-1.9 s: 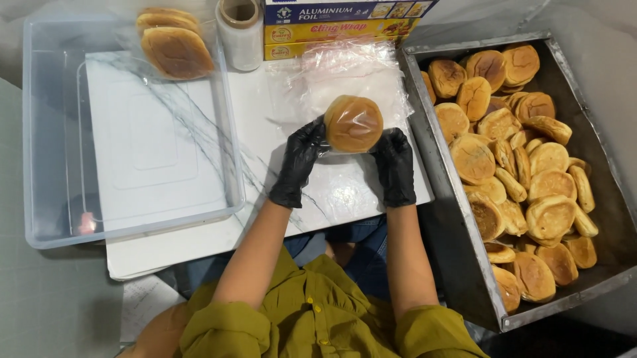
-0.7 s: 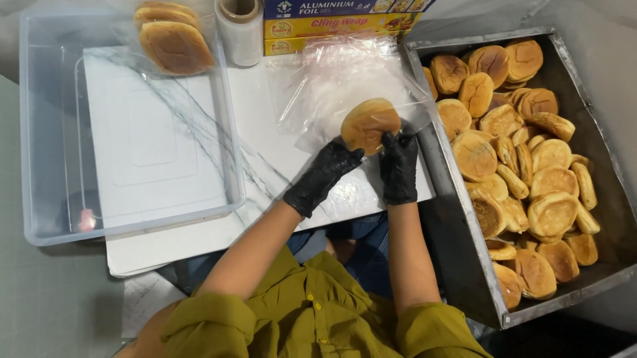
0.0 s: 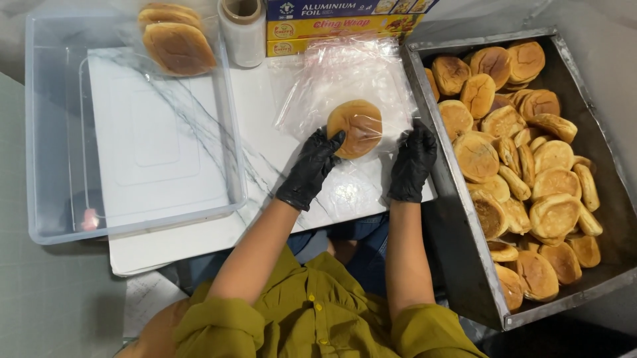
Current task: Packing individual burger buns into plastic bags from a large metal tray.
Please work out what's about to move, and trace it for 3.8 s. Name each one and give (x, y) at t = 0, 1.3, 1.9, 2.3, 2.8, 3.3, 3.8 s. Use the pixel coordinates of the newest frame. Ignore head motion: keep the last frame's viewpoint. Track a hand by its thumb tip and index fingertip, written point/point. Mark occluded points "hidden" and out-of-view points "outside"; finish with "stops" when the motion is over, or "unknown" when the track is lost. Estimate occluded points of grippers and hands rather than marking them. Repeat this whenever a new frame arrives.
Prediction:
burger bun in clear plastic bag: (355, 129) (350, 123) (344, 123) (343, 122) (344, 119) (345, 119) (353, 122)
left hand: (353, 128)/(347, 121) (337, 123)/(335, 111) (316, 113)/(328, 106) (329, 120)/(328, 104) (314, 113)/(318, 98) (316, 114)/(320, 100) (318, 115)/(324, 102)
right hand: (415, 127)/(419, 124) (402, 132)/(405, 129) (359, 142)/(368, 139) (357, 146)/(362, 143) (348, 154)/(354, 149) (360, 144)/(362, 142) (370, 136)/(368, 130)

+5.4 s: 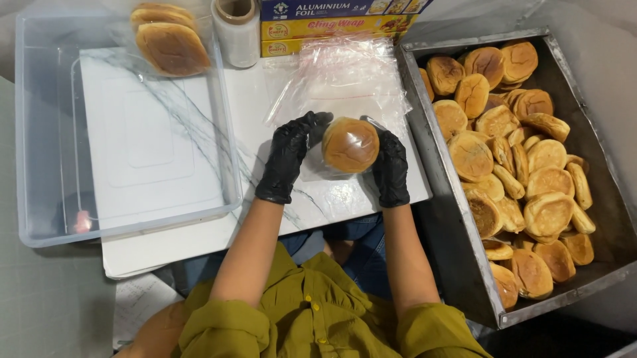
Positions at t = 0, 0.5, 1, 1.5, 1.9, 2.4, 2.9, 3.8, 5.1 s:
burger bun in clear plastic bag: (350, 145) (367, 137) (360, 139) (347, 137) (341, 128) (335, 122) (337, 123) (343, 131) (349, 145)
left hand: (309, 123)/(326, 114) (340, 145)/(335, 129) (349, 146)/(339, 123) (345, 142)/(336, 127) (338, 132)/(328, 117) (330, 128)/(319, 112) (335, 128)/(325, 113) (339, 137)/(331, 118) (345, 149)/(340, 131)
right hand: (378, 135)/(370, 120) (394, 125)/(392, 113) (393, 126)/(391, 115) (390, 130)/(392, 128) (369, 132)/(375, 127) (368, 136)/(375, 133) (373, 134)/(380, 135) (372, 136)/(381, 133) (391, 134)/(394, 128)

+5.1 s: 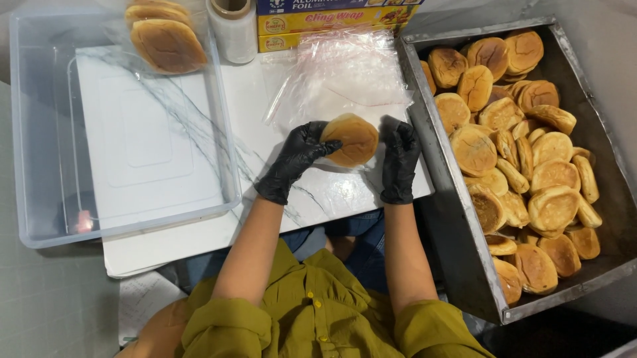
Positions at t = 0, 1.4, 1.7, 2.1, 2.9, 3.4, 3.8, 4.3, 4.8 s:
burger bun in clear plastic bag: (349, 141) (355, 146) (355, 145) (351, 123) (350, 119) (347, 134) (344, 142) stops
left hand: (345, 145)/(340, 126) (336, 125)/(343, 111) (335, 129)/(341, 113) (319, 100)/(321, 94) (322, 135)/(322, 130) (309, 143)/(314, 142) (306, 152)/(308, 147) (309, 150)/(315, 147) (309, 151)/(305, 142)
right hand: (392, 128)/(395, 123) (399, 126)/(402, 126) (395, 124)/(400, 121) (393, 104)/(392, 102) (381, 140)/(382, 134) (383, 145)/(383, 145) (376, 154)/(375, 157) stops

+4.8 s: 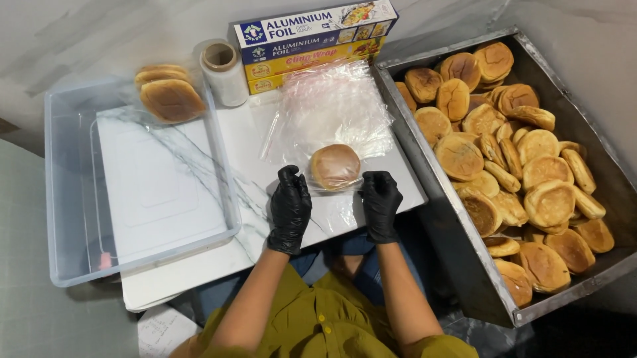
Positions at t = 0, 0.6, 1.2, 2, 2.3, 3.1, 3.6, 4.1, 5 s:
burger bun in clear plastic bag: (334, 167) (335, 172) (335, 165) (336, 165) (334, 166) (340, 186) (335, 197) (335, 205) (337, 207)
left hand: (301, 177)/(297, 169) (320, 204)/(325, 185) (338, 207)/(344, 183) (337, 206)/(343, 184) (337, 206)/(342, 181) (344, 199)/(334, 178) (331, 200)/(325, 181) (332, 212)/(327, 190) (334, 212)/(328, 193)
right hand: (368, 174)/(367, 175) (366, 175)/(369, 181) (365, 173)/(371, 163) (373, 177)/(388, 153) (354, 175)/(372, 151) (381, 171)/(381, 149) (366, 171)/(365, 169) (335, 173)/(339, 160) (339, 166)/(343, 165)

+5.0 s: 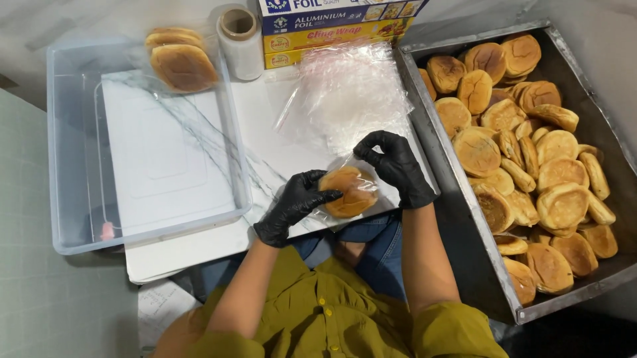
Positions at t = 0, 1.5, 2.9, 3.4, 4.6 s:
left hand: (344, 197)/(339, 177) (341, 198)/(336, 175) (305, 165)/(306, 160) (313, 171)/(307, 173) (328, 182)/(328, 167)
right hand: (354, 150)/(357, 149) (343, 192)/(347, 177) (355, 177)/(362, 165) (356, 180)/(368, 172) (357, 182)/(365, 172)

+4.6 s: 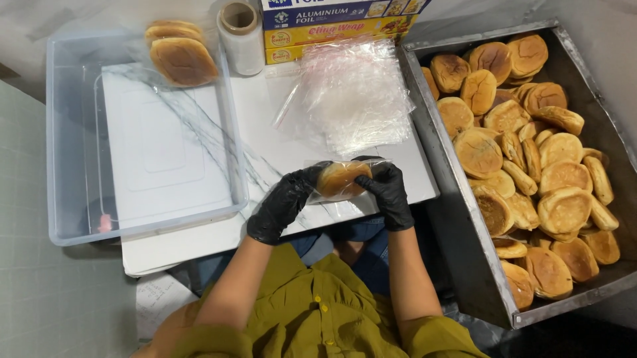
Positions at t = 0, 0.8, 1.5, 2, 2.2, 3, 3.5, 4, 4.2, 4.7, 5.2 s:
burger bun in clear plastic bag: (343, 180) (346, 182) (343, 181) (352, 158) (354, 153) (323, 171) stops
left hand: (325, 178)/(325, 163) (317, 173)/(312, 157) (310, 164)/(310, 167) (311, 166)/(310, 168) (310, 167)/(298, 159) (319, 171)/(317, 158) (316, 171)/(313, 157) (313, 169)/(312, 157) (312, 169)/(311, 157) (310, 169)/(310, 154) (316, 172)/(314, 158)
right hand: (356, 179)/(365, 169) (355, 179)/(369, 170) (347, 176)/(359, 161) (364, 152)/(377, 144) (368, 147)/(379, 142) (363, 155)/(365, 155) (374, 155)/(374, 158) (361, 156)/(365, 157) (366, 156)/(371, 159) (354, 165)/(369, 157) (374, 159)/(373, 149)

